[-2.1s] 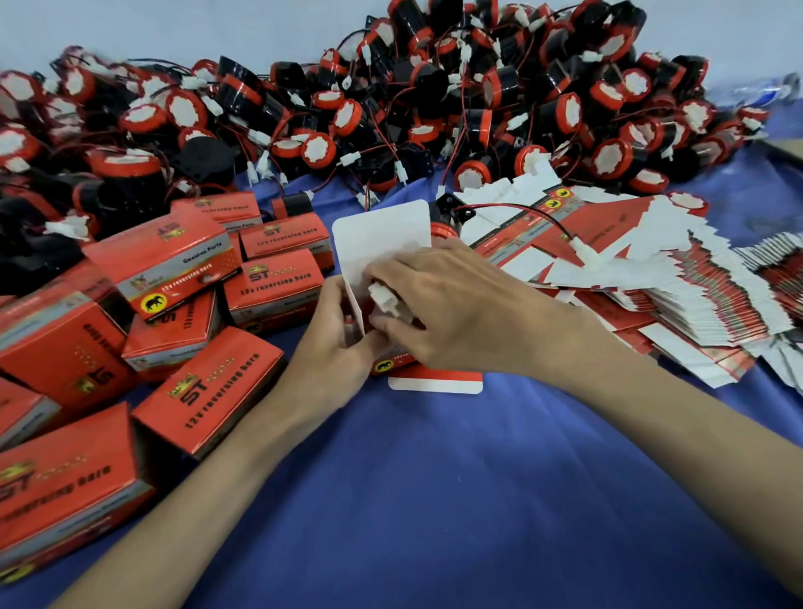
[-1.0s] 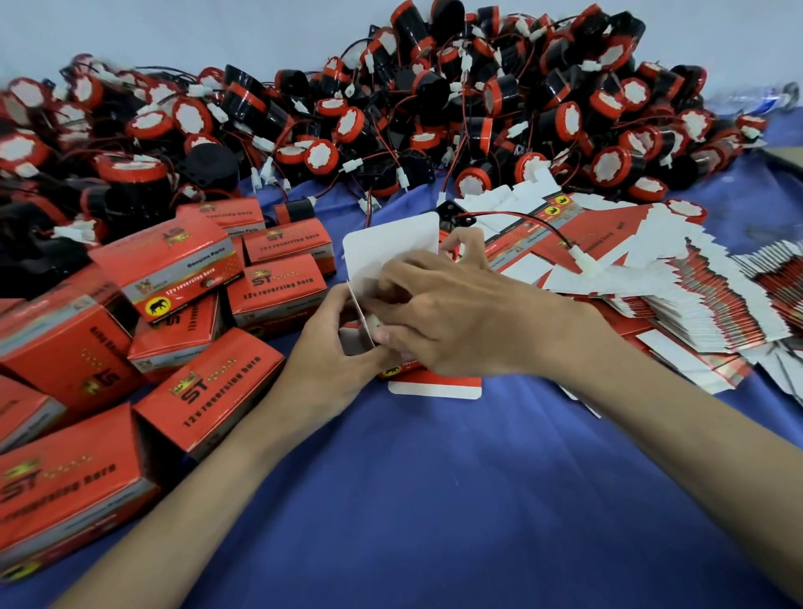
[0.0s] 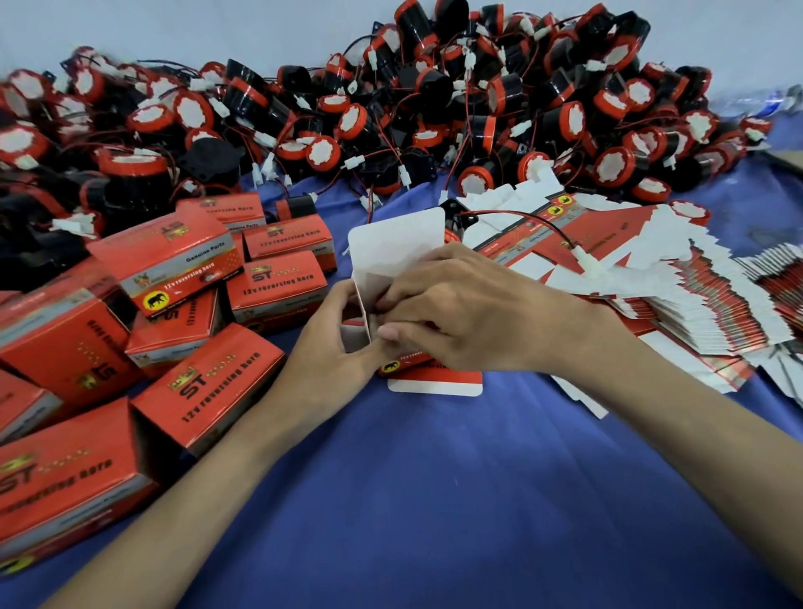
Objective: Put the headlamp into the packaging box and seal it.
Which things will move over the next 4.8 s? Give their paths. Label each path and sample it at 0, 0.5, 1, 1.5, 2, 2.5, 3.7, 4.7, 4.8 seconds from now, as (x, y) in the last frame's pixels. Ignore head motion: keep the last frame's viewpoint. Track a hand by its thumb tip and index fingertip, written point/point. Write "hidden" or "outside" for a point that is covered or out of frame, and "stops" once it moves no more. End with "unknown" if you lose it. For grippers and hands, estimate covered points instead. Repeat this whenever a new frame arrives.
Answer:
red cardboard packaging box: (397, 324) (405, 332) (398, 331) (397, 328) (403, 336) (401, 336) (409, 336) stops
left hand: (415, 335)/(398, 292) (394, 337)/(399, 297) (372, 291)/(393, 308) (382, 285)/(393, 302) (400, 311)/(397, 271) (414, 334)/(415, 290) (410, 346)/(406, 302) (401, 341)/(406, 297) (398, 345)/(405, 296)
right hand: (373, 321)/(380, 333) (412, 279)/(387, 281) (413, 319)/(427, 320) (406, 316)/(411, 313) (425, 304)/(432, 239) (427, 318)/(414, 284) (431, 329)/(427, 299) (422, 334)/(415, 308) (421, 334)/(416, 312)

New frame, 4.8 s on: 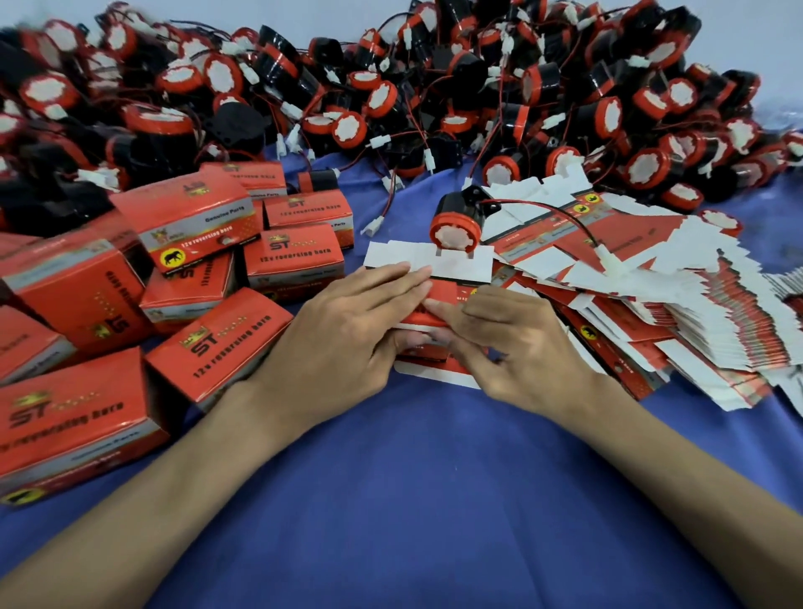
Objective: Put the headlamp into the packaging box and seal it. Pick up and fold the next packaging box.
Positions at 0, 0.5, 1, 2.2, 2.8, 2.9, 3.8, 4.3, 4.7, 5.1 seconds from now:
red cardboard packaging box: (424, 318) (431, 316) (423, 303) (388, 255) (270, 243) stops
red cardboard packaging box: (434, 364) (434, 364) (434, 364) (457, 314) (481, 281) (519, 276) (459, 289) (461, 294) (478, 293) (484, 315)
left hand: (410, 326)/(422, 278) (410, 326)/(420, 278) (407, 317)/(414, 281) (401, 272)/(365, 199) (448, 325)/(394, 219) (452, 327)/(402, 227) (459, 380)/(378, 224) (449, 371)/(390, 229) (462, 374)/(393, 220) (482, 413)/(433, 247)
right hand: (434, 317)/(431, 295) (438, 325)/(434, 298) (442, 310)/(435, 296) (436, 392)/(435, 286) (528, 270)/(489, 283) (569, 252)/(514, 270) (518, 258)/(502, 247) (523, 287)/(507, 224) (462, 320)/(450, 289) (467, 381)/(438, 281)

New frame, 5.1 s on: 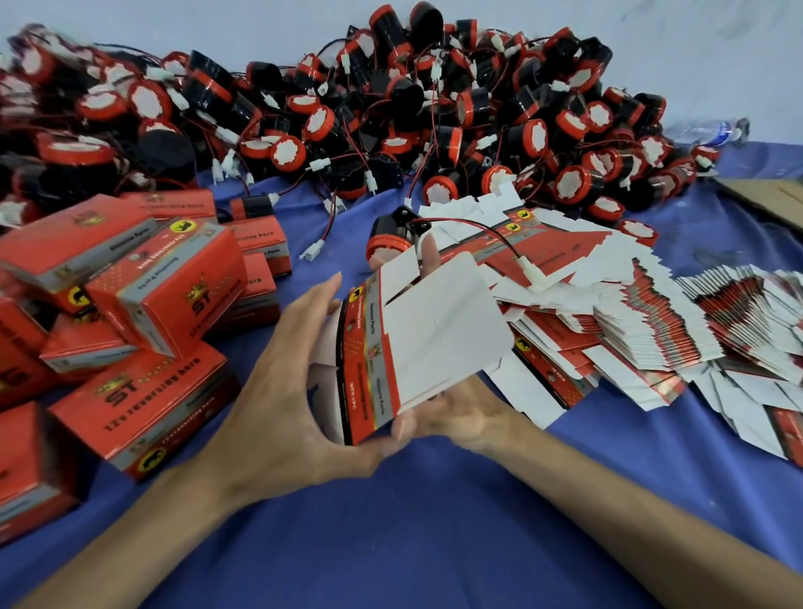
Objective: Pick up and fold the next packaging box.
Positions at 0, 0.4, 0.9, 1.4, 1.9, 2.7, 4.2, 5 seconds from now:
red cardboard packaging box: (379, 352) (368, 334) (383, 310) (351, 284) (356, 297) (356, 315) (352, 370) (369, 355)
left hand: (409, 441)/(356, 275) (385, 414)/(351, 277) (369, 368)/(351, 307) (328, 331)/(277, 269) (321, 329)/(303, 310) (311, 325)/(317, 351) (325, 315)/(303, 326) (334, 304)/(298, 298)
right hand: (376, 416)/(372, 306) (372, 381)/(374, 291) (421, 333)/(414, 264) (430, 306)/(400, 248) (414, 291)/(399, 299) (419, 324)/(390, 275) (370, 335)/(377, 298) (392, 307)/(407, 274)

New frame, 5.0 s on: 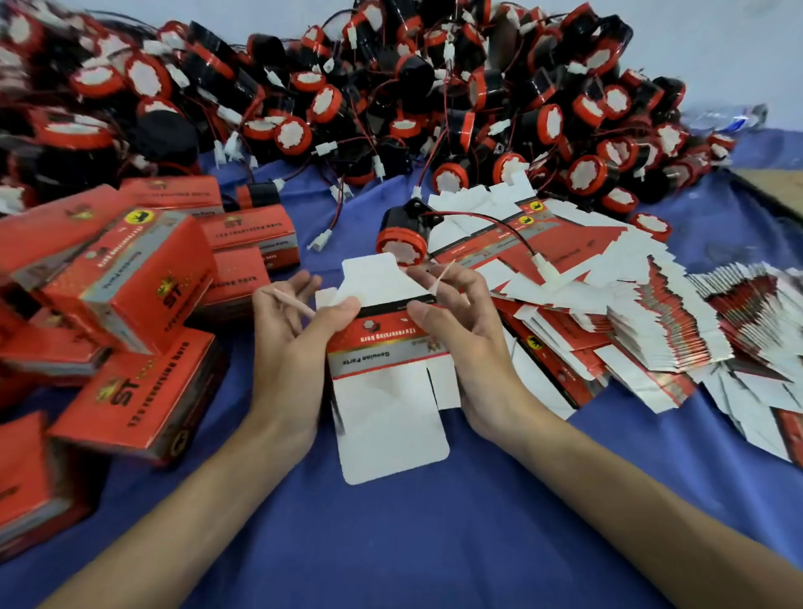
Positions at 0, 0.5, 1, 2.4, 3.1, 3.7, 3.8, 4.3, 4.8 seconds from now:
red cardboard packaging box: (383, 355) (387, 368) (376, 371) (381, 381) (386, 380) (386, 366) (386, 366) (382, 370) (384, 335)
left hand: (348, 303)/(310, 296) (357, 312)/(338, 296) (326, 305)/(333, 280) (349, 313)/(352, 313) (356, 312)/(362, 351) (391, 335)/(378, 360) (390, 335)/(383, 348) (395, 338)/(387, 358) (336, 304)/(366, 327)
right hand: (407, 308)/(422, 273) (411, 317)/(418, 284) (394, 330)/(376, 274) (397, 341)/(375, 340) (398, 340)/(384, 329) (409, 324)/(396, 335) (408, 324)/(402, 340) (400, 331)/(384, 335) (388, 325)/(377, 289)

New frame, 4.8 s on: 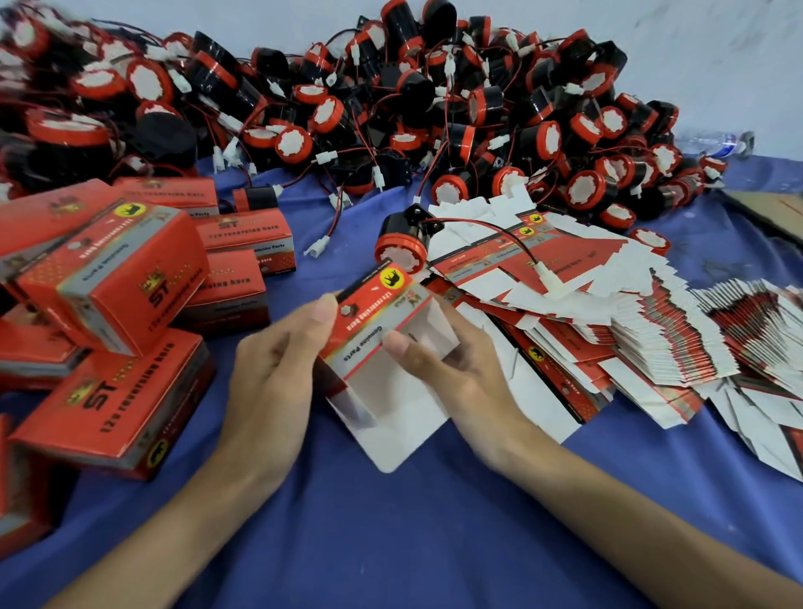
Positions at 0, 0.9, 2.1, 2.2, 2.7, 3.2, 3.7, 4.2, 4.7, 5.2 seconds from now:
red cardboard packaging box: (383, 339) (386, 331) (383, 342) (375, 341) (370, 331) (378, 334) (410, 344) (401, 347) (390, 344) (399, 347)
left hand: (332, 303)/(364, 330) (387, 336)/(389, 318) (402, 294)/(365, 273) (380, 305)/(375, 289) (358, 315)/(363, 299) (357, 334)/(369, 309) (426, 345)/(402, 332) (410, 350)/(395, 328) (386, 342)/(391, 320) (410, 330)/(393, 349)
right hand: (387, 328)/(376, 292) (377, 355)/(353, 320) (377, 377)/(360, 336) (376, 364)/(350, 324) (365, 359)/(347, 312) (401, 344)/(361, 304) (395, 343)/(387, 331) (412, 343)/(399, 329) (387, 347)/(379, 331) (424, 342)/(409, 337)

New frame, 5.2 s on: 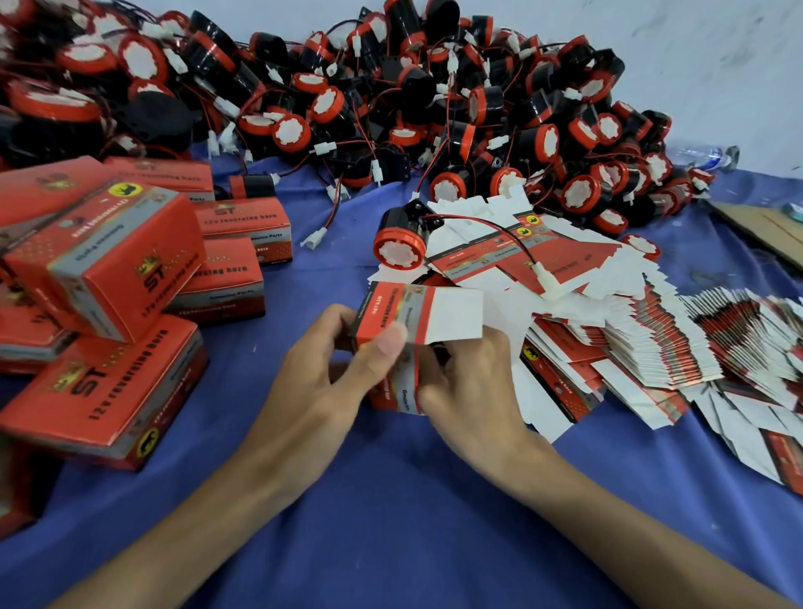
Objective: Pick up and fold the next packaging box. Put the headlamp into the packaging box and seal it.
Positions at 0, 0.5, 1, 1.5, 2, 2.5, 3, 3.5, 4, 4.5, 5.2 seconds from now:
red cardboard packaging box: (399, 342) (389, 325) (385, 328) (378, 313) (320, 311) (321, 310) (318, 308) (324, 307) (323, 313) (327, 317) (331, 313)
red and black round headlamp: (401, 239) (401, 239) (401, 239) (401, 239) (409, 229) (389, 231) (385, 220) (378, 198) (328, 301) (327, 316) (317, 314)
left hand: (414, 324)/(394, 343) (384, 312)/(390, 330) (344, 300)/(364, 306) (428, 393)/(382, 307) (317, 297)/(292, 278) (316, 297)/(293, 276) (315, 300)/(291, 277) (327, 281)/(293, 281) (288, 321)/(302, 293) (310, 324)/(302, 314) (361, 311)/(318, 281)
right hand: (423, 337)/(408, 332) (425, 336)/(413, 307) (426, 348)/(387, 342) (374, 384)/(364, 382) (377, 266)/(408, 210) (363, 264)/(392, 211) (369, 227)/(375, 191) (314, 243)/(355, 186) (291, 294)/(343, 275) (316, 317)/(318, 290) (341, 311)/(341, 290)

